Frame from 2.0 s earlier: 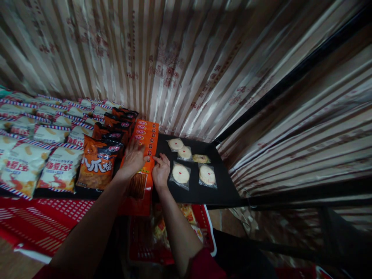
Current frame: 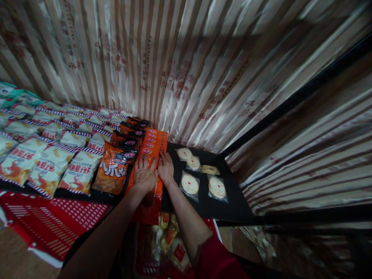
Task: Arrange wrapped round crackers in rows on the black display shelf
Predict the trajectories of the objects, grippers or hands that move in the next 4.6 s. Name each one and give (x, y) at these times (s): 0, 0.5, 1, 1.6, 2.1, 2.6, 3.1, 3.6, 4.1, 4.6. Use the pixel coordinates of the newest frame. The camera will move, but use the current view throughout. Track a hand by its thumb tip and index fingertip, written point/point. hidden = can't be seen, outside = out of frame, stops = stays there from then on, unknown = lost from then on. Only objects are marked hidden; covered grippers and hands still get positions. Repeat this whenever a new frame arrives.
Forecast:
left hand: (156, 170)/(154, 158) (151, 164)/(149, 154) (156, 161)/(148, 154) (154, 163)/(149, 154) stops

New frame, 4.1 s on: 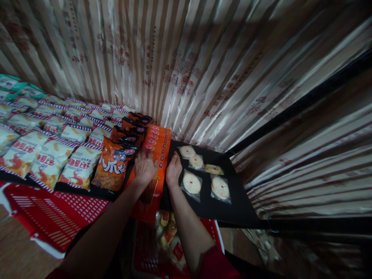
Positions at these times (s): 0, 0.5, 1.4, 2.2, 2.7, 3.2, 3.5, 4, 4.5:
left hand: (156, 160)/(150, 150) (153, 159)/(149, 150) (152, 160)/(148, 150) (154, 159)/(150, 149) (154, 160)/(150, 150) (153, 167)/(146, 155) (153, 168)/(146, 155) stops
right hand: (176, 156)/(175, 152) (178, 161)/(175, 155) (176, 160)/(174, 155) (175, 160)/(172, 155) (177, 160)/(173, 155) (171, 169)/(170, 162) (171, 166)/(169, 161) (174, 167)/(171, 162) (172, 165)/(169, 160)

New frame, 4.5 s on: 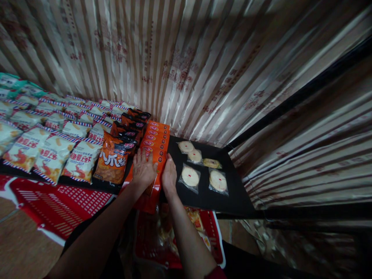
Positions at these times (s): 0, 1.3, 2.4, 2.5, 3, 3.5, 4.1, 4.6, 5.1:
left hand: (155, 163)/(151, 152) (158, 167)/(152, 154) (157, 167)/(152, 154) (157, 168)/(153, 154) (158, 169)/(156, 157) stops

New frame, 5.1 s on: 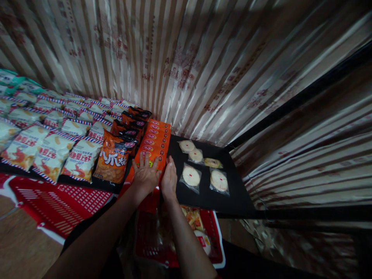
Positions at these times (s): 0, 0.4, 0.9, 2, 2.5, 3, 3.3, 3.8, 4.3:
right hand: (171, 163)/(170, 158) (172, 164)/(171, 158) (172, 164)/(170, 159) (171, 152)/(168, 150) (179, 158)/(173, 153) (175, 163)/(170, 160) (173, 165)/(168, 161) (172, 167)/(168, 164) (170, 170)/(164, 164)

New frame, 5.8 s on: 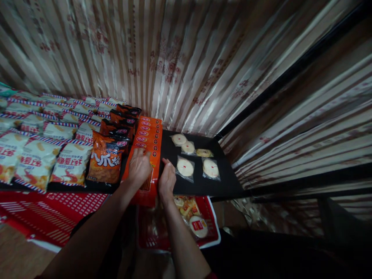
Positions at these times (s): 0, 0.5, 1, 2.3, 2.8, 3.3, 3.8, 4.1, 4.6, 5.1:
left hand: (146, 159)/(150, 154) (144, 171)/(147, 162) (134, 184)/(142, 173) (150, 168)/(151, 158) (154, 154)/(152, 145) stops
right hand: (170, 164)/(163, 160) (172, 165)/(163, 161) (169, 165)/(160, 164) (173, 165)/(166, 159) (174, 139)/(168, 138) unknown

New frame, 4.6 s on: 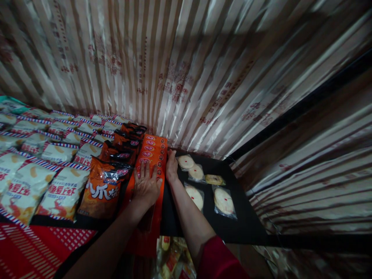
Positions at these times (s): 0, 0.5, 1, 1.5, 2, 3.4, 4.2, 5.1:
right hand: (175, 151)/(167, 150) (176, 152)/(168, 150) (174, 151)/(167, 150) (173, 151)/(167, 150) (173, 150)/(168, 149) (150, 154)/(149, 151) (170, 161)/(167, 155) (169, 156)/(164, 151)

